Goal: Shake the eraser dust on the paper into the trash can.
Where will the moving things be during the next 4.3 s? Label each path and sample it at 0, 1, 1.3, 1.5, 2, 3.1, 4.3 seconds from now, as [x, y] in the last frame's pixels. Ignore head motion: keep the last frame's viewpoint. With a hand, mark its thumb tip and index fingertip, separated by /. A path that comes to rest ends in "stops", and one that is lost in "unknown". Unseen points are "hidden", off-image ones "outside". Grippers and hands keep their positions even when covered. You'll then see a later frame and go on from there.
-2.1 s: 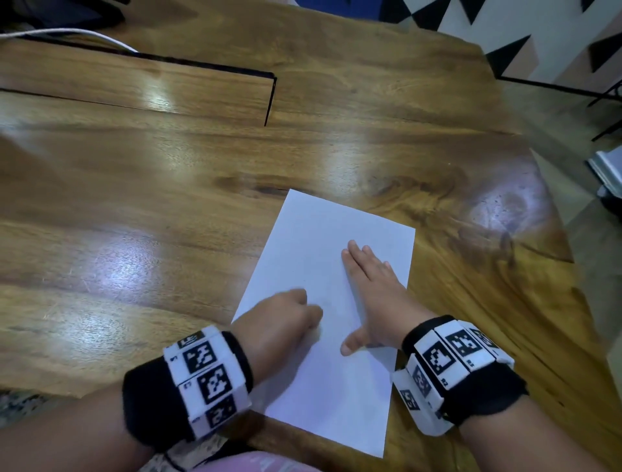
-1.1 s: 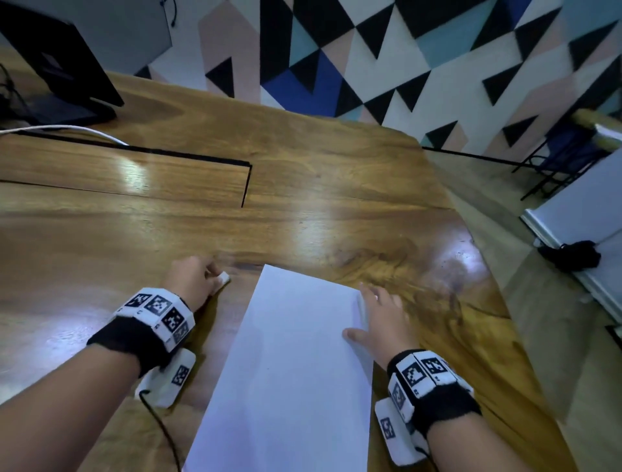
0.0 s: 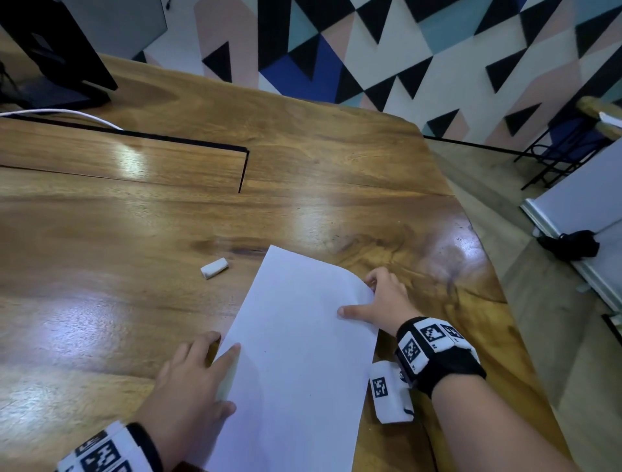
white sheet of paper: [296, 358] [294, 361] [303, 359] [300, 353] [295, 385] outside outside
left hand: [225, 452]/[234, 364] [235, 382]/[236, 325] [235, 360]/[239, 314] [238, 355]/[241, 346] [220, 400]/[229, 409] outside outside
right hand: [337, 310]/[362, 282] [357, 330]/[346, 313] [360, 328]/[352, 309] [361, 324]/[355, 304] [352, 316]/[341, 300] outside outside

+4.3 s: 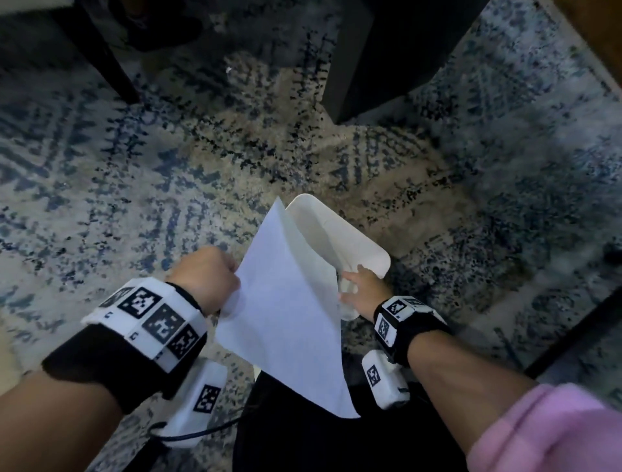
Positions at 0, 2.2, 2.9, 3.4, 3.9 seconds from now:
white sheet of paper: [289, 307] [285, 285] [275, 308] stops
left hand: [225, 283]/[224, 282] [229, 271]/[228, 268] [220, 279]/[232, 287] [222, 277]/[241, 280] [227, 280]/[239, 266]
right hand: [340, 293]/[342, 270] [300, 315]/[301, 284] [275, 271]/[281, 234] [278, 278]/[281, 250] [243, 283]/[243, 240]

